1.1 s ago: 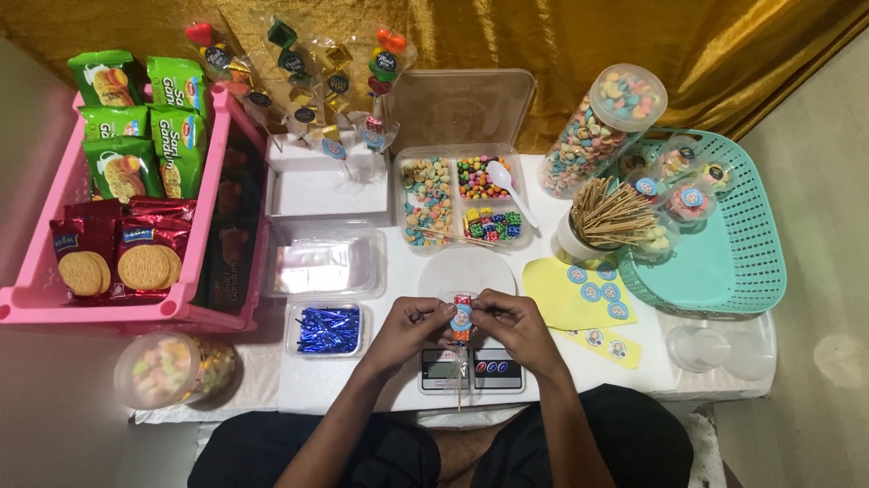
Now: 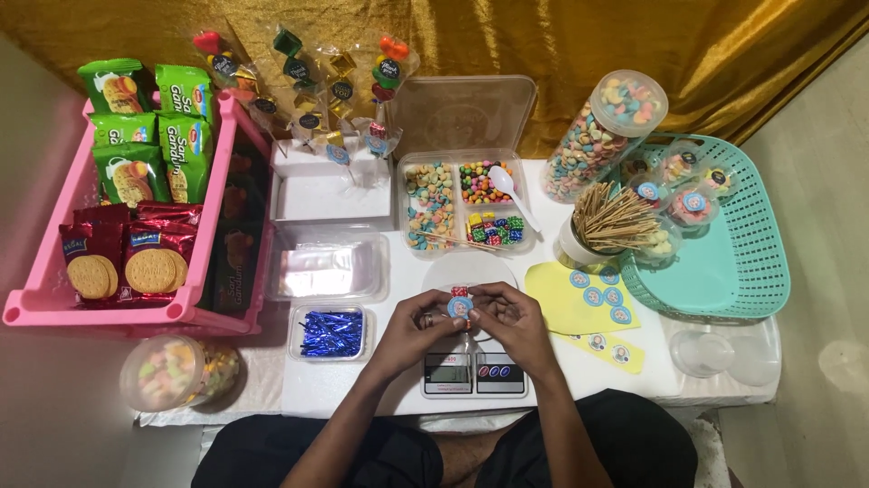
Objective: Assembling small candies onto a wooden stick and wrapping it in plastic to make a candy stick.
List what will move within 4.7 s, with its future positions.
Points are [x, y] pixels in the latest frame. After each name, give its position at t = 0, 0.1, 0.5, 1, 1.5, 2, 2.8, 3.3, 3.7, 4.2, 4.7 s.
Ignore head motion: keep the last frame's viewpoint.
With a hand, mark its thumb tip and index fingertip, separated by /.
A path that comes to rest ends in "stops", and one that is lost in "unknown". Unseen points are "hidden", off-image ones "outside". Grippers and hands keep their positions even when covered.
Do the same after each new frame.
wrapped candy stick with blue sticker: [460, 309] [453, 305] [306, 189] [293, 140] [283, 142] [285, 144] [291, 151] stops
left hand: [460, 326]/[458, 304] [458, 321]/[455, 301] [322, 197]/[309, 177] [300, 152]/[286, 131] [293, 152]/[283, 136] [317, 173]/[305, 154] [314, 175]/[314, 163] [317, 180]/[315, 166] [318, 180]/[317, 164] [320, 173]/[314, 169] [320, 174]/[310, 170]

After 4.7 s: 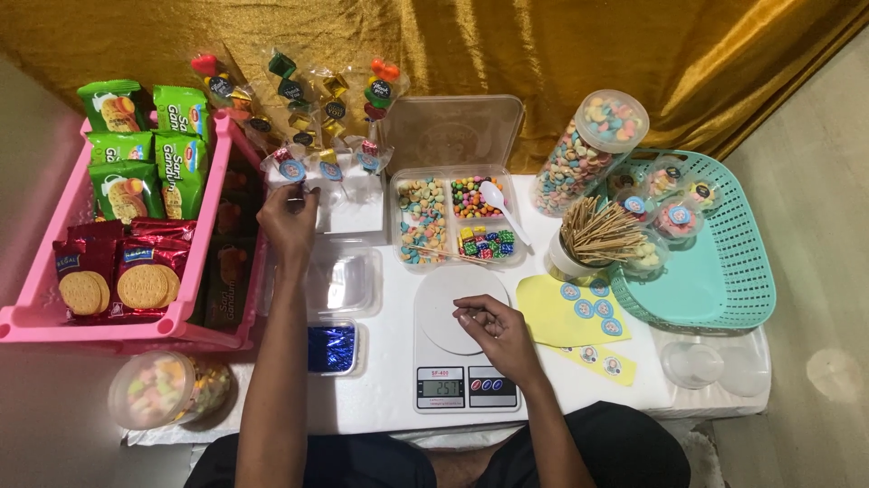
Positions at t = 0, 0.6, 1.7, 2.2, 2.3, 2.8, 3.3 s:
small clear plastic cup: [693, 365] [693, 365] [693, 365] [693, 365] [693, 365] [697, 352] [757, 356]
left hand: [314, 193]/[304, 189] [334, 284]/[315, 268] [459, 392]/[433, 336] stops
right hand: [462, 319]/[456, 306] [464, 316]/[458, 304] [561, 316]/[555, 291] [667, 362]/[728, 348] [666, 360]/[715, 340] [681, 352]/[719, 347] [743, 343]/[788, 346]

